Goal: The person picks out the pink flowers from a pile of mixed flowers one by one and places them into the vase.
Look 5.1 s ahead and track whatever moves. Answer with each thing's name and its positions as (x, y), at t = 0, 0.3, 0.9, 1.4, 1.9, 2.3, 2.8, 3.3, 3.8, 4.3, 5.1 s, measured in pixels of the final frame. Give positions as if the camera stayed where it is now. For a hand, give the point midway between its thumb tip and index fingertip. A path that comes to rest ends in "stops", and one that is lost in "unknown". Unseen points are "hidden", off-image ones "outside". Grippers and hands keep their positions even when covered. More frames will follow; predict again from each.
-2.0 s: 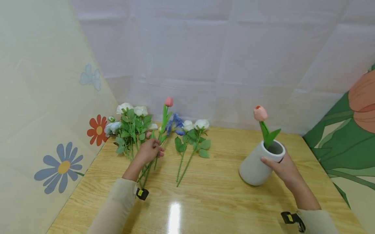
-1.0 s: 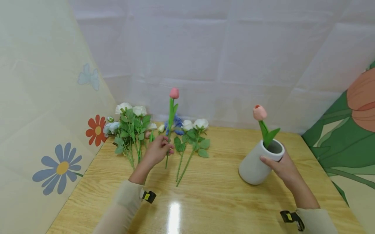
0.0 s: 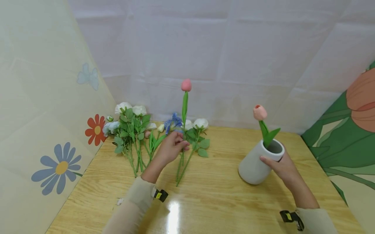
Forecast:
deep pink tulip: (184, 119) (190, 117) (201, 113) (213, 110) (227, 106) (236, 102) (250, 98) (260, 95) (259, 94) (275, 106) (289, 144)
left hand: (194, 141) (200, 140) (211, 138) (223, 137) (238, 136) (248, 133) (262, 130) (272, 124) (276, 123) (283, 137) (277, 142)

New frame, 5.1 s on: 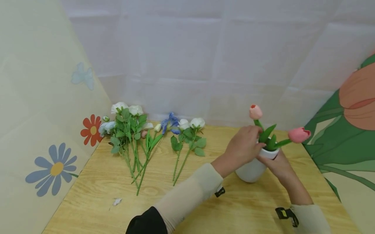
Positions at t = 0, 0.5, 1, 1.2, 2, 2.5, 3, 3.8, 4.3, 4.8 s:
left hand: (272, 140) (252, 141) (235, 143) (231, 144) (209, 144) (199, 147) (191, 148) (177, 150) (167, 152) (160, 154)

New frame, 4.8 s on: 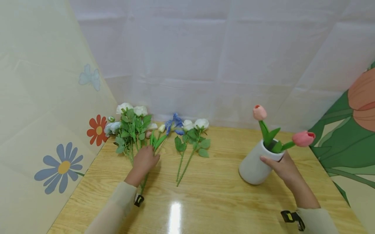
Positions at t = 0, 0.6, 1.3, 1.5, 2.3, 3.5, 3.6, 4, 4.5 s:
left hand: (164, 155) (160, 157) (158, 156) (159, 155) (160, 157) (165, 150) (166, 148) (169, 146) (172, 146)

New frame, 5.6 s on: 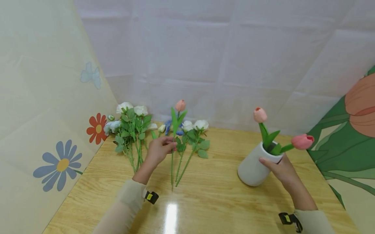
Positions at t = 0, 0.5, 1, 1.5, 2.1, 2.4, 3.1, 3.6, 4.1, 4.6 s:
light pink tulip: (175, 135) (181, 132) (189, 129) (198, 125) (212, 123) (223, 121) (242, 114) (252, 107) (258, 103) (265, 99)
left hand: (183, 141) (190, 139) (199, 136) (208, 133) (222, 133) (233, 132) (252, 125) (263, 119) (271, 114) (278, 109)

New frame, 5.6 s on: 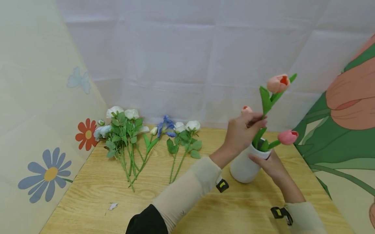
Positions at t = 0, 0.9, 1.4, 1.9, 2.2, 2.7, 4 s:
light pink tulip: (267, 109) (264, 125) (271, 131) (268, 141) (272, 144) stops
left hand: (274, 120) (274, 136) (271, 144) (266, 144) (265, 146) (253, 144) (213, 145)

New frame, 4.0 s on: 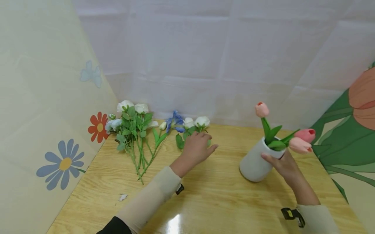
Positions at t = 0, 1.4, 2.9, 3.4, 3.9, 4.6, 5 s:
white tulip: (158, 141) (158, 141) (158, 141) (159, 140) (161, 141) (165, 143) (166, 144)
left hand: (222, 142) (190, 143) (166, 147) (165, 148) (165, 151) (173, 152) (173, 152)

